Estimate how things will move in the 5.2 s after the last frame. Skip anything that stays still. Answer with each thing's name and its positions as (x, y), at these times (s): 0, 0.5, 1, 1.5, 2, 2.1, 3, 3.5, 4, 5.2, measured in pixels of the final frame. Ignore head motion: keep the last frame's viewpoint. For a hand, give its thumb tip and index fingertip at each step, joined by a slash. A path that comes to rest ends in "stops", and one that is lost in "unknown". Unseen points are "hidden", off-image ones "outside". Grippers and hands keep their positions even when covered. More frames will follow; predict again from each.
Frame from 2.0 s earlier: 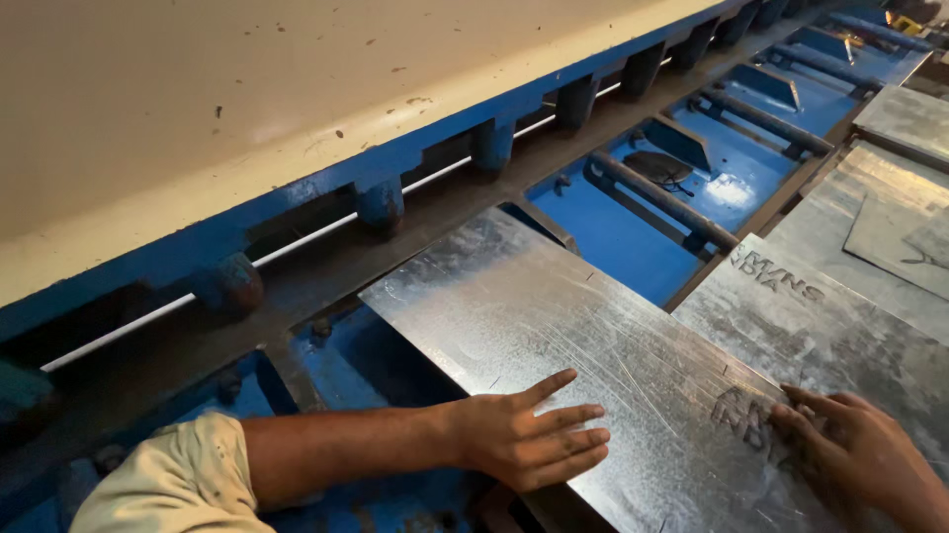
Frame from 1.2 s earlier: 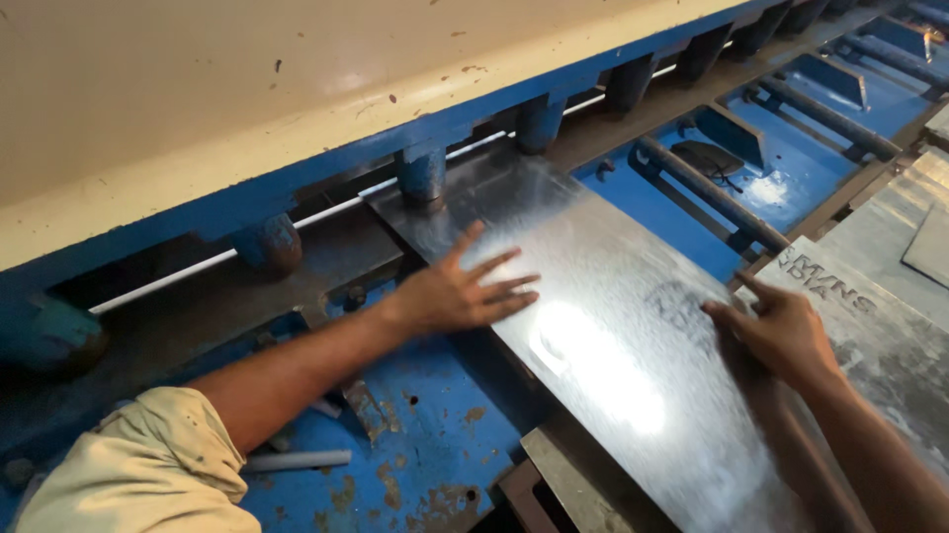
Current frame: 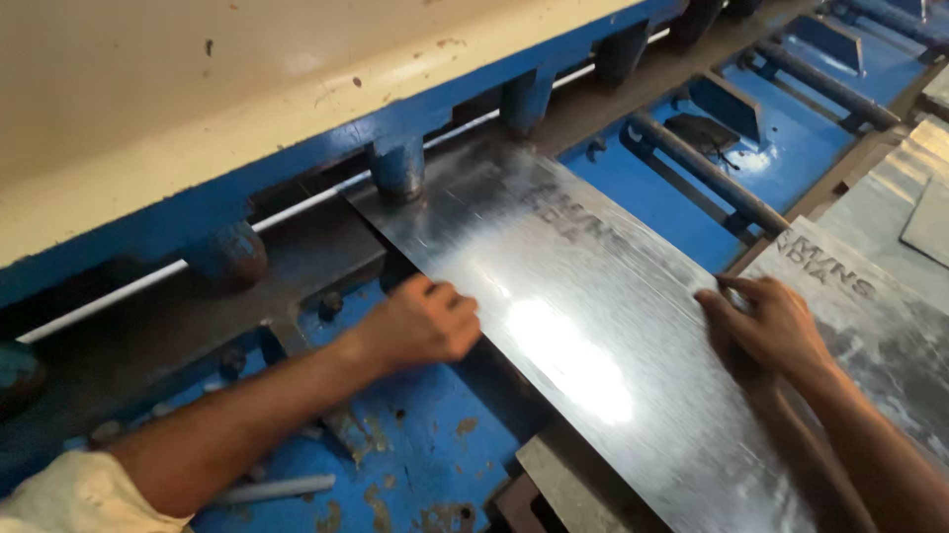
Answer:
long galvanized steel sheet: (623, 329) (589, 321) (564, 310) (549, 305) (544, 296) (545, 296) (542, 295) (545, 302) (545, 304) (544, 290)
left hand: (459, 320)/(449, 321) (482, 348)/(491, 336) (453, 313)/(442, 321) (406, 256)/(401, 258) (403, 264)/(398, 242) (401, 256)/(397, 240) (404, 259)/(401, 242) (393, 255)/(398, 232) (397, 259)/(401, 235) (410, 261)/(414, 263)
right hand: (703, 296)/(716, 290) (691, 277)/(700, 251) (649, 278)/(672, 257) (584, 230)/(604, 202) (579, 228)/(596, 203) (581, 228)/(598, 204) (587, 222)/(601, 198) (576, 221)/(594, 198) stops

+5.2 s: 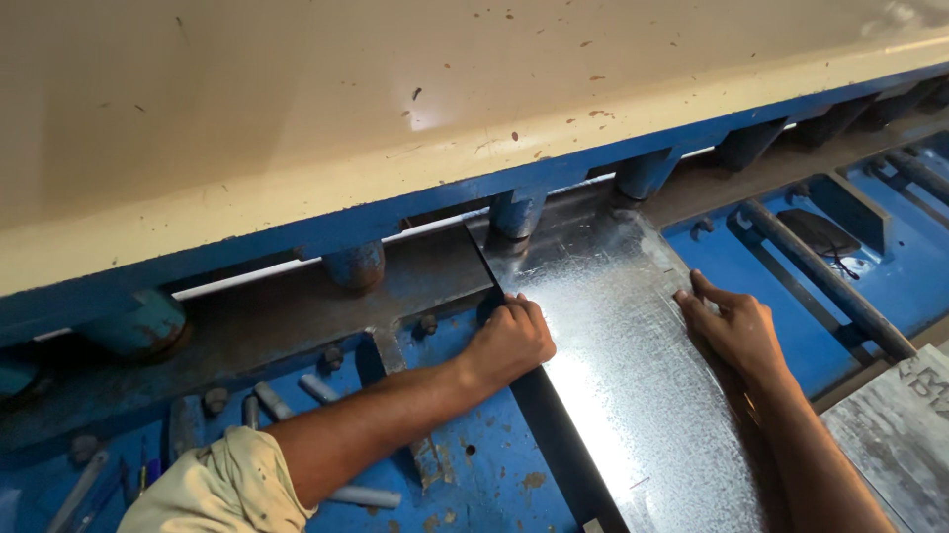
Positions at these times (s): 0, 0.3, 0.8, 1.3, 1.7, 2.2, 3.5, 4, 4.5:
long galvanized steel sheet: (635, 358) (637, 363) (637, 372) (646, 385) (644, 386) (635, 370) (645, 354) (646, 364) (643, 370)
left hand: (511, 298)/(514, 301) (509, 300)/(511, 307) (507, 302)/(511, 308) (547, 399)/(551, 376) (543, 376)/(544, 365) (502, 292)/(492, 291) (561, 366)/(594, 350) (554, 338)/(577, 316) (552, 331)/(577, 307)
right hand: (679, 298)/(696, 281) (679, 298)/(697, 278) (683, 299)/(698, 281) (734, 361)/(760, 307) (720, 356)/(743, 302) (698, 328)/(713, 290) (692, 312)/(714, 287) (697, 312)/(708, 288) (691, 308)/(701, 284)

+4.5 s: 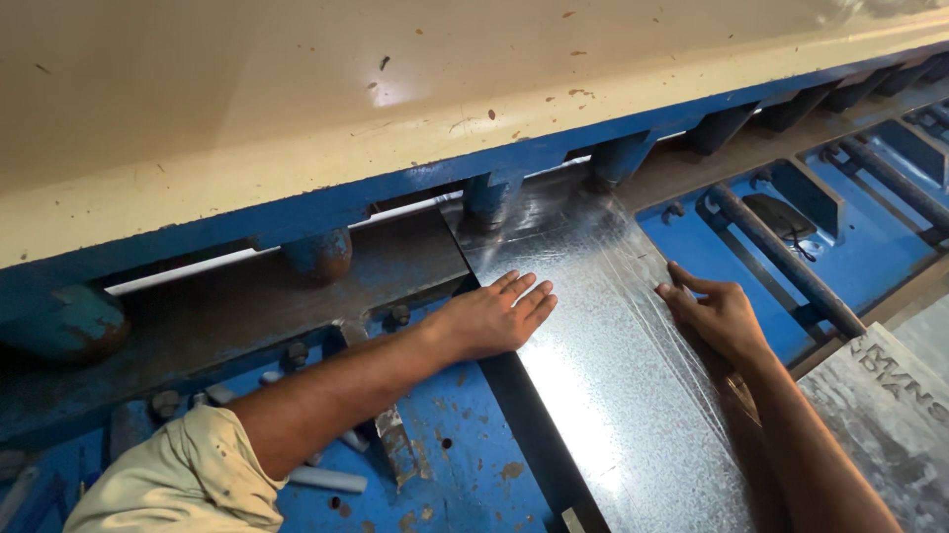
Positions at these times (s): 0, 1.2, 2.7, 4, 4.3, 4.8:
long galvanized steel sheet: (617, 355) (619, 356) (613, 340) (612, 344) (610, 347) (610, 335)
right hand: (663, 292)/(673, 267) (663, 293)/(670, 270) (676, 317)/(711, 254) (693, 316)/(695, 311) (691, 314)/(694, 307) (692, 313)/(696, 302)

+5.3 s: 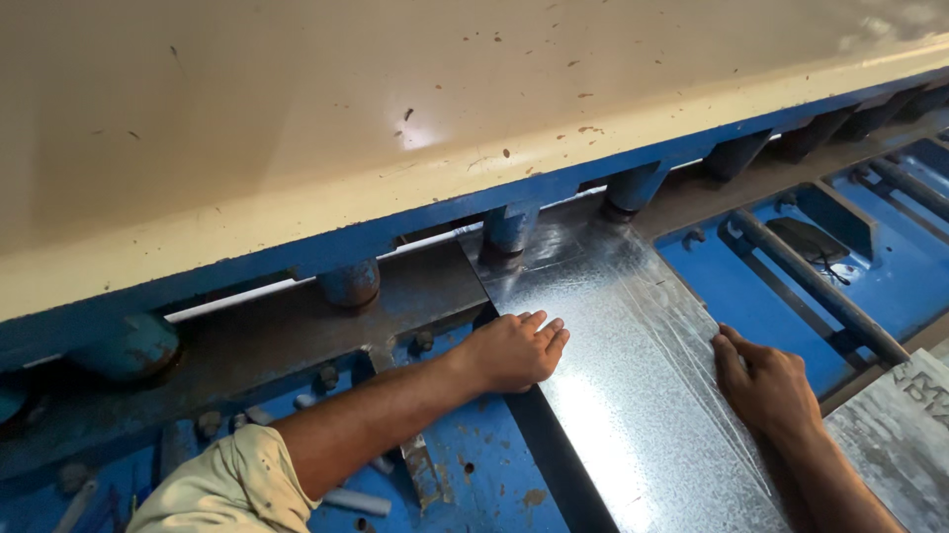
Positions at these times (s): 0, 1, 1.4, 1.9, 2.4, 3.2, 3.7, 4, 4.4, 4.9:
long galvanized steel sheet: (638, 370) (644, 400) (650, 394) (639, 383) (641, 391) (632, 378) (638, 387) (638, 388) (635, 371) (634, 371)
left hand: (537, 351)/(562, 329) (535, 359)/(548, 341) (569, 414)/(582, 400) (563, 402)/(558, 388) (543, 346)/(533, 345) (534, 343)/(526, 341) (537, 340)/(525, 339) (532, 331)/(519, 337) (538, 345)/(527, 340) (531, 339)/(524, 334)
right hand: (718, 341)/(719, 333) (725, 351)/(741, 323) (714, 367)/(752, 299) (724, 376)/(734, 333) (698, 328)/(708, 299) (693, 313)/(697, 298) (695, 314)/(696, 299) (688, 311)/(689, 298) (739, 305)/(758, 258) (723, 335)/(749, 292)

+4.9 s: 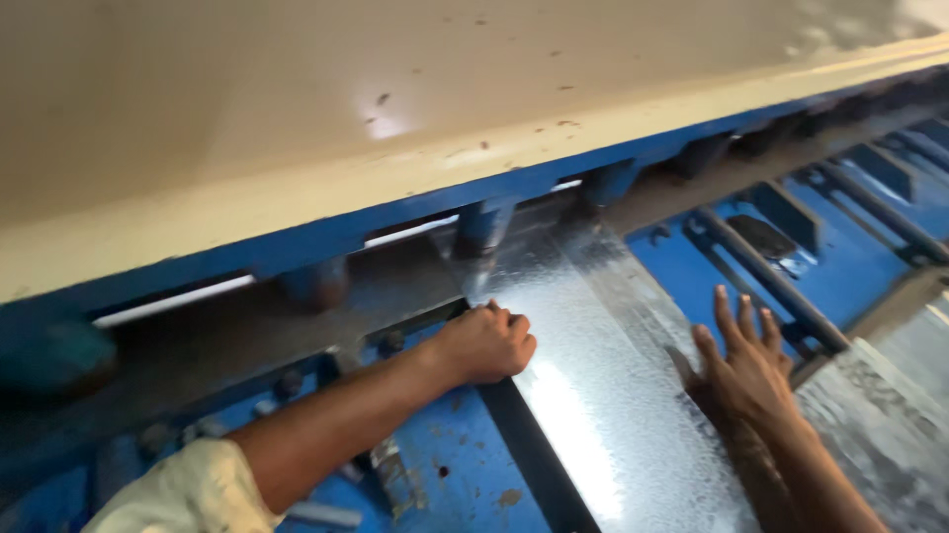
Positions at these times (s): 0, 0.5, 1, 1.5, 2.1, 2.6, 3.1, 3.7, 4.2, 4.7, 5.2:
long galvanized steel sheet: (611, 370) (615, 375) (615, 369) (616, 367) (608, 355) (608, 358) (631, 394) (620, 392) (613, 368) (606, 369) (608, 379)
left hand: (509, 339)/(502, 334) (510, 334)/(499, 334) (510, 333)/(504, 333) (512, 322)/(499, 337) (507, 324)/(501, 335) (508, 332)/(505, 342) (508, 306)/(482, 296) (486, 291)/(485, 313) (486, 298)/(482, 292) stops
right hand: (696, 333)/(720, 290) (696, 345)/(696, 344) (696, 347)/(693, 354) (698, 345)/(695, 354) (699, 323)/(713, 278) (630, 380)/(639, 314) (657, 362)/(670, 315) (681, 338)/(686, 315) (677, 333)/(684, 314) (685, 331)/(684, 349) (686, 333)/(685, 357)

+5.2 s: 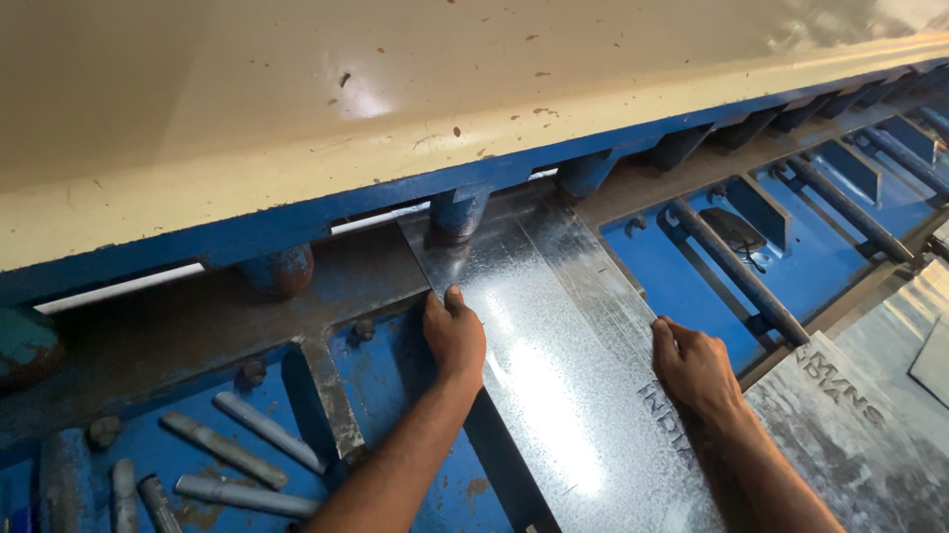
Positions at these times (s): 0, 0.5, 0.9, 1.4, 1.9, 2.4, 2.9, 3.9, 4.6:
long galvanized steel sheet: (578, 367) (579, 368) (580, 359) (572, 347) (575, 351) (582, 366) (578, 367) (562, 320) (538, 343)
left hand: (453, 286)/(450, 278) (453, 285)/(453, 279) (456, 279)/(450, 273) (453, 284)/(452, 281) (454, 283)/(449, 277) (474, 295)/(438, 292) (549, 408)/(592, 383) (432, 385)/(465, 319) (432, 344)/(430, 336)
right hand: (657, 322)/(655, 345) (656, 322)/(655, 340) (661, 319)/(662, 334) (650, 304)/(668, 267) (604, 345)/(625, 293) (600, 345)/(620, 294) (602, 356)/(622, 295) (604, 351)/(610, 302) (577, 331)/(596, 283)

